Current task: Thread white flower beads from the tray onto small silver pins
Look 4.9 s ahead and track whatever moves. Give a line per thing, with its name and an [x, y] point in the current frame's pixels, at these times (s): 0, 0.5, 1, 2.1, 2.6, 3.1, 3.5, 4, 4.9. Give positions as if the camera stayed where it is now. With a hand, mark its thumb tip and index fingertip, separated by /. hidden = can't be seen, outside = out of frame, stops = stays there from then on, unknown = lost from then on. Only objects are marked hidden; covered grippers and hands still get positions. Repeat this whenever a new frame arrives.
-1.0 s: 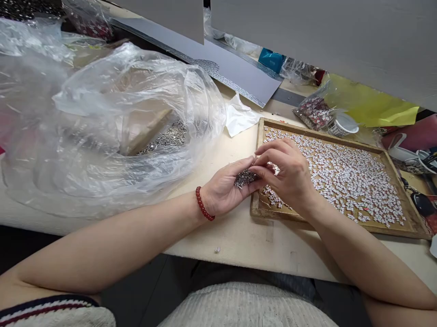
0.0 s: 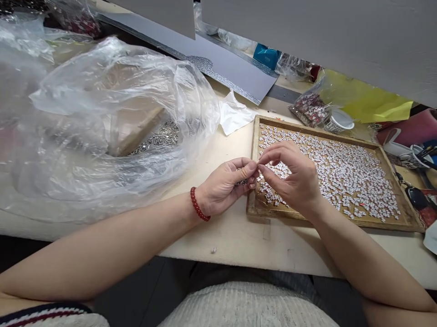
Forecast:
handful of small silver pins: [242, 182] [245, 183] [238, 179] [238, 177] [245, 177] [239, 175] [236, 176] [236, 174] [241, 178]
left hand: [259, 163]/[255, 174] [262, 165]/[258, 176] [252, 151]/[248, 173] [254, 156]/[248, 167] [269, 175]/[259, 186] [250, 160]/[257, 162] [246, 153]/[249, 167] [246, 155]/[250, 166] [247, 156]/[256, 163]
right hand: [262, 165]/[262, 168] [270, 167]/[268, 172] [284, 166]/[283, 169] [275, 169]/[275, 171] [268, 180]/[267, 183] [283, 167]/[282, 171] [278, 168]/[278, 172] [280, 167]/[280, 169] [255, 166]/[255, 170]

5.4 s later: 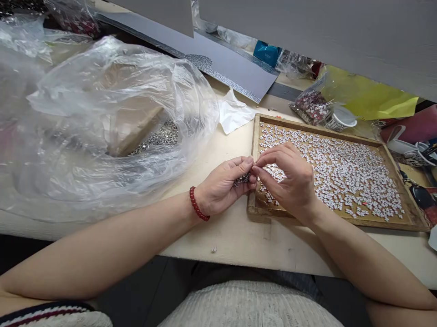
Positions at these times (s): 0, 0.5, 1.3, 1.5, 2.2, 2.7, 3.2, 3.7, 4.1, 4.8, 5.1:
handful of small silver pins: [242, 179] [243, 180] [245, 171] [246, 170] [241, 179] [238, 175] [237, 173] [237, 174] [238, 176] [248, 181] [248, 185]
left hand: [255, 160]/[254, 170] [259, 163]/[255, 170] [265, 172]/[260, 174] [266, 170]/[259, 175] [254, 165]/[262, 164] [249, 161]/[258, 159] [246, 150]/[250, 165] [253, 156]/[249, 165] [254, 148]/[247, 171] [272, 175]/[258, 192] [275, 183]/[258, 200]
right hand: [258, 166]/[259, 171] [260, 166]/[261, 172] [265, 171]/[263, 172] [264, 173]/[266, 174] [288, 172]/[287, 174] [285, 172]/[282, 175] [285, 173]/[282, 174] [283, 171]/[280, 175] [280, 170]/[278, 174] [276, 186]/[274, 185] [271, 187]/[271, 188]

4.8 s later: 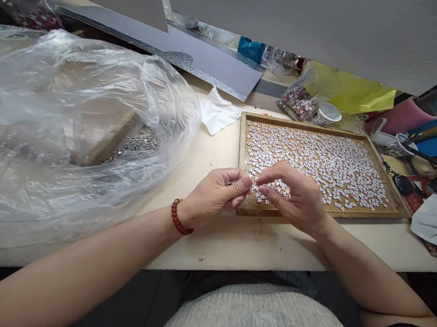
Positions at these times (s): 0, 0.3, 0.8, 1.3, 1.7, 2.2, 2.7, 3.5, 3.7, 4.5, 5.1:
handful of small silver pins: [232, 183] [233, 188] [226, 180] [223, 176] [224, 176] [226, 179] [227, 181] [228, 180] [227, 181] [227, 186] [225, 179]
left hand: [256, 176]/[244, 194] [260, 184]/[245, 202] [238, 161]/[245, 177] [234, 160]/[238, 165] [233, 157]/[237, 169] [238, 163]/[243, 173] [241, 165]/[245, 174] [241, 165]/[245, 175] [241, 165]/[245, 175] [244, 171]/[246, 180] [239, 164]/[245, 168]
right hand: [262, 187]/[260, 186] [257, 188]/[257, 190] [273, 173]/[273, 178] [274, 171]/[273, 174] [275, 170]/[273, 174] [272, 173]/[270, 176] [271, 174]/[270, 178] [271, 174]/[270, 178] [271, 174]/[270, 178] [270, 176]/[269, 179] [275, 172]/[274, 175]

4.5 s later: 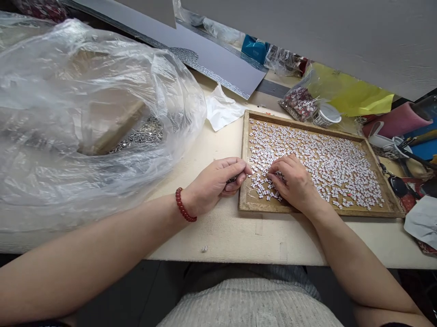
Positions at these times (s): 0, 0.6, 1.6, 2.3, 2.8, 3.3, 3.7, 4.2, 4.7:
handful of small silver pins: [231, 180] [228, 173] [229, 173] [230, 174] [228, 172] [239, 175] [240, 182] [235, 177] [233, 175]
left hand: [248, 165]/[249, 174] [242, 160]/[248, 163] [243, 149]/[243, 167] [244, 149]/[240, 172] [239, 148]/[236, 169] [263, 174]/[245, 187] [265, 185]/[248, 194] [248, 160]/[254, 174] [245, 155]/[247, 174]
right hand: [272, 173]/[270, 176] [277, 169]/[275, 171] [275, 168]/[275, 170] [273, 169]/[272, 172] [272, 170]/[271, 173] [270, 176]/[269, 175] [259, 191]/[258, 190] [276, 162]/[276, 165] [272, 165]/[271, 167]

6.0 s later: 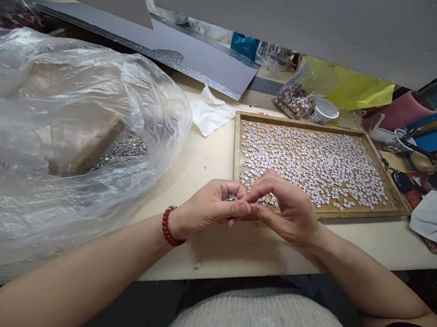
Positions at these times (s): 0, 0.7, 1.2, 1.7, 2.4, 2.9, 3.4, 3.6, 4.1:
handful of small silver pins: [231, 198] [226, 192] [222, 186] [220, 190] [219, 190] [223, 190] [227, 191] [228, 196] [228, 196]
left hand: [257, 207]/[240, 211] [254, 194]/[238, 204] [235, 169]/[243, 177] [233, 162]/[234, 184] [228, 159]/[227, 191] [237, 168]/[228, 197] [249, 187]/[240, 201] [255, 197]/[242, 207] [256, 198]/[242, 207]
right hand: [248, 207]/[247, 205] [249, 198]/[250, 199] [265, 185]/[263, 189] [260, 183]/[260, 188] [258, 183]/[259, 187] [256, 183]/[257, 185] [254, 190]/[254, 191] [251, 196]/[250, 196] [255, 198]/[250, 201]

